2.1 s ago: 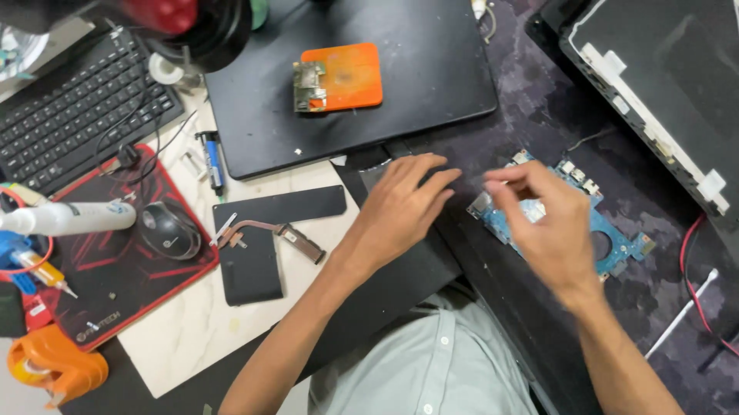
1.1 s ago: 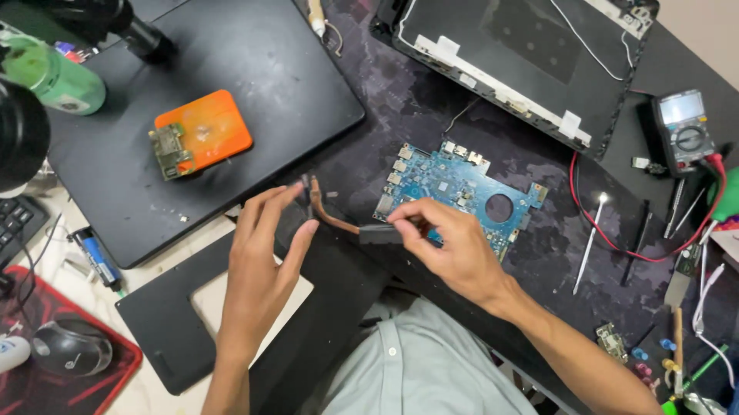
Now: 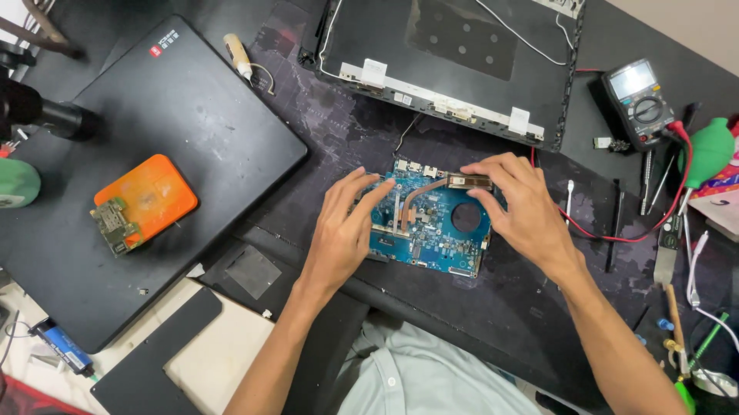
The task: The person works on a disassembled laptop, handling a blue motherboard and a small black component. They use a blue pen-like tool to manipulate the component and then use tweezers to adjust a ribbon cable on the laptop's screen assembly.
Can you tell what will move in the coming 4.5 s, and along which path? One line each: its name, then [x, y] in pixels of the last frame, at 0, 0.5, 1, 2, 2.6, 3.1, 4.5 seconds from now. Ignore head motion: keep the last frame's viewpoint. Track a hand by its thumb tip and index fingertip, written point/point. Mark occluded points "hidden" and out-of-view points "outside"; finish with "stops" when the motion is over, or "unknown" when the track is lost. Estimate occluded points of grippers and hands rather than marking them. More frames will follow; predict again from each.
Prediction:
small black clump of screws: [620, 146] [620, 146] [620, 146] [620, 146] [619, 159] [520, 185] [432, 182]
small white-labelled wireless card: [602, 143] [602, 143] [602, 143] [602, 143] [607, 149] [506, 175] [365, 127]
left hand: [364, 216]/[388, 183] [390, 220]/[394, 190] [389, 221]/[394, 189] [393, 222]/[389, 177] [394, 218]/[390, 177] [474, 204]/[477, 169] [436, 189]/[445, 165]
right hand: [470, 199]/[468, 173] [473, 200]/[471, 174] [471, 198]/[470, 173] [497, 197]/[503, 170] [628, 164]/[638, 153] [527, 196]/[536, 177] [456, 193]/[463, 160]

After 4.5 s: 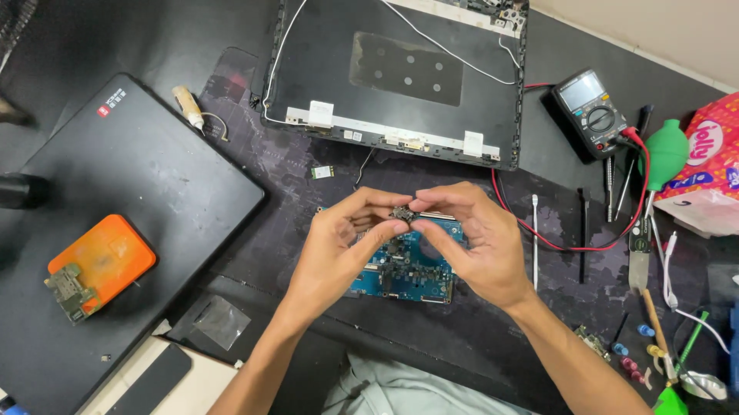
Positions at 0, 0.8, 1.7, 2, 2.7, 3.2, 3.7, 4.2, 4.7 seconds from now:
small black clump of screws: [402, 214] [414, 236] [420, 235] [431, 243] [434, 246] [418, 238] [407, 210] [405, 224] [409, 225]
left hand: [401, 227]/[407, 202] [401, 242]/[411, 223] [399, 225]/[412, 229] [422, 265]/[414, 238] [426, 262]/[418, 248] [402, 246]/[398, 235] [316, 187]/[315, 183] [313, 196]/[322, 179] [393, 242]/[394, 223]
right hand: [422, 228]/[424, 196] [439, 248]/[436, 226] [430, 252]/[426, 223] [434, 258]/[430, 228] [445, 253]/[446, 234] [428, 246]/[424, 225] [416, 218]/[408, 206] [415, 231]/[408, 220] [418, 234]/[411, 222]

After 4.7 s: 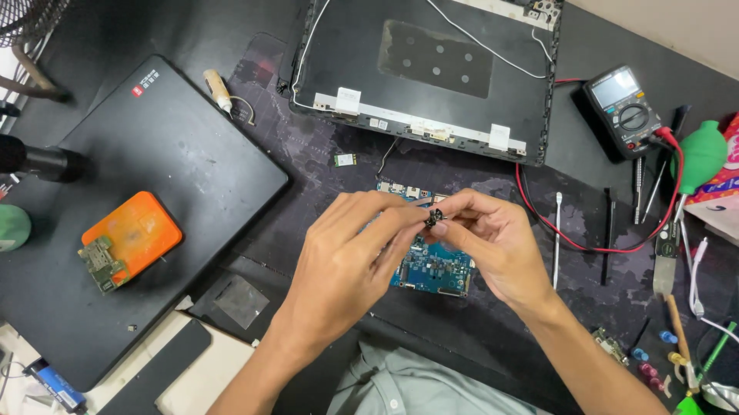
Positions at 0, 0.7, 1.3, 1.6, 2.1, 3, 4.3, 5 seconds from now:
small black clump of screws: [433, 217] [431, 217] [427, 218] [426, 223] [410, 202] [407, 204] [408, 200] [400, 201]
left hand: [416, 233]/[419, 213] [422, 224]/[418, 213] [419, 225]/[414, 217] [416, 231]/[415, 213] [400, 209]/[397, 198] [400, 210]/[393, 201] [401, 212]/[391, 205] [391, 216]/[382, 202]
right hand: [440, 228]/[433, 216] [439, 227]/[432, 217] [440, 228]/[432, 216] [441, 228]/[428, 209] [424, 209]/[408, 199] [413, 209]/[404, 204] [414, 206]/[405, 197] [403, 208]/[397, 197]

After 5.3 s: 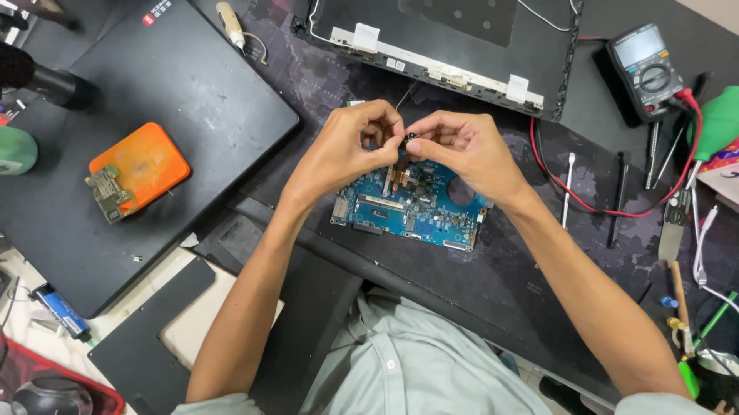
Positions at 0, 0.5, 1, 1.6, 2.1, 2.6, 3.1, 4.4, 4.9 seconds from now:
small black clump of screws: [409, 139] [415, 136] [360, 108] [355, 131] [355, 131] [355, 131] [355, 131] [372, 86] [376, 96]
left hand: [399, 145]/[394, 136] [407, 143]/[401, 131] [349, 120]/[344, 107] [322, 117]/[327, 118] [339, 116]/[332, 103] [338, 115]/[333, 100] [328, 107]/[327, 97] [366, 102]/[363, 70] [368, 94]/[368, 88]
right hand: [415, 145]/[407, 135] [420, 144]/[411, 132] [364, 112]/[358, 104] [387, 294]/[381, 284] [378, 310]/[367, 299] [369, 297]/[371, 294] [370, 239]/[366, 230] [381, 100]/[378, 74] [394, 102]/[381, 83]

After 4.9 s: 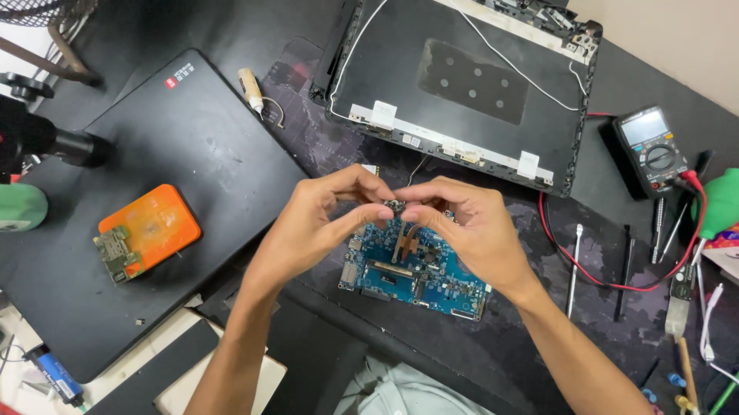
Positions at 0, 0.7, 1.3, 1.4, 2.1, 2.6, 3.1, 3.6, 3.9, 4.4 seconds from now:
small black clump of screws: [394, 207] [359, 191] [360, 199] [361, 201] [361, 201] [361, 201] [361, 201] [370, 193] [376, 188] [389, 179]
black screwdriver with blue cap: [688, 202] [688, 202] [688, 202] [688, 202] [669, 204] [670, 255] [456, 199] [432, 185] [488, 158] [490, 167]
thin black brush: [625, 273] [630, 280] [635, 287] [637, 290] [618, 277] stops
left hand: [387, 213]/[387, 203] [351, 191]/[349, 180] [424, 225]/[441, 211] [440, 244]/[465, 228] [473, 252]/[478, 240] [450, 257]/[460, 238] [488, 261]/[495, 228] [435, 240]/[423, 217] [357, 200]/[361, 176] [379, 184]/[390, 165]
right hand: [411, 214]/[398, 194] [562, 233]/[551, 213] [658, 257]/[657, 249] [665, 261]/[663, 250] [685, 243]/[708, 234] [714, 308]/[692, 292] [501, 294]/[494, 273] [438, 220]/[438, 201] [509, 163]/[511, 140] [493, 164]/[474, 152]

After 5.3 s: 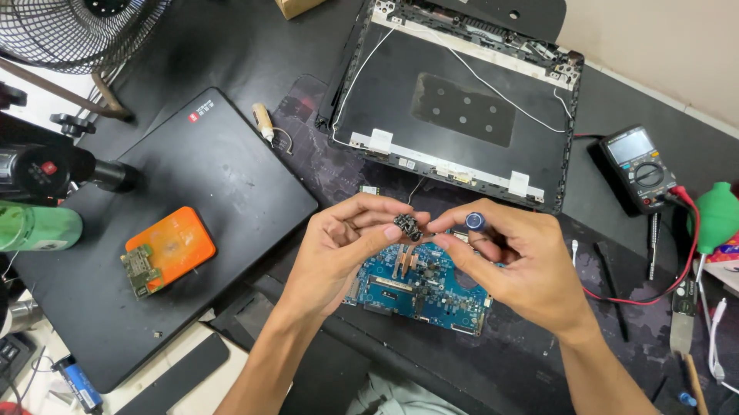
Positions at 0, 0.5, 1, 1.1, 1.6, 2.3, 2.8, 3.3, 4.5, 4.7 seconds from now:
small black clump of screws: [408, 226] [413, 223] [421, 227] [421, 227] [417, 225] [421, 230] [354, 200] hidden hidden hidden
black screwdriver with blue cap: [476, 231] [469, 231] [485, 225] [486, 226] [494, 228] [470, 236] [469, 205] [454, 210] [516, 203] [517, 206]
left hand: [394, 230]/[408, 208] [401, 231]/[408, 208] [407, 238]/[412, 214] [405, 239]/[413, 215] [405, 238]/[410, 214] [417, 243]/[416, 218] [352, 206]/[352, 199] [409, 226]/[404, 211] [383, 205]/[381, 197] [381, 206]/[381, 197]
right hand: [441, 243]/[436, 222] [440, 241]/[438, 221] [444, 237]/[437, 221] [443, 237]/[438, 221] [446, 238]/[441, 221] [434, 237]/[435, 213] [429, 210]/[431, 204] [416, 220]/[415, 215] [534, 198]/[570, 195] [534, 201]/[569, 196]

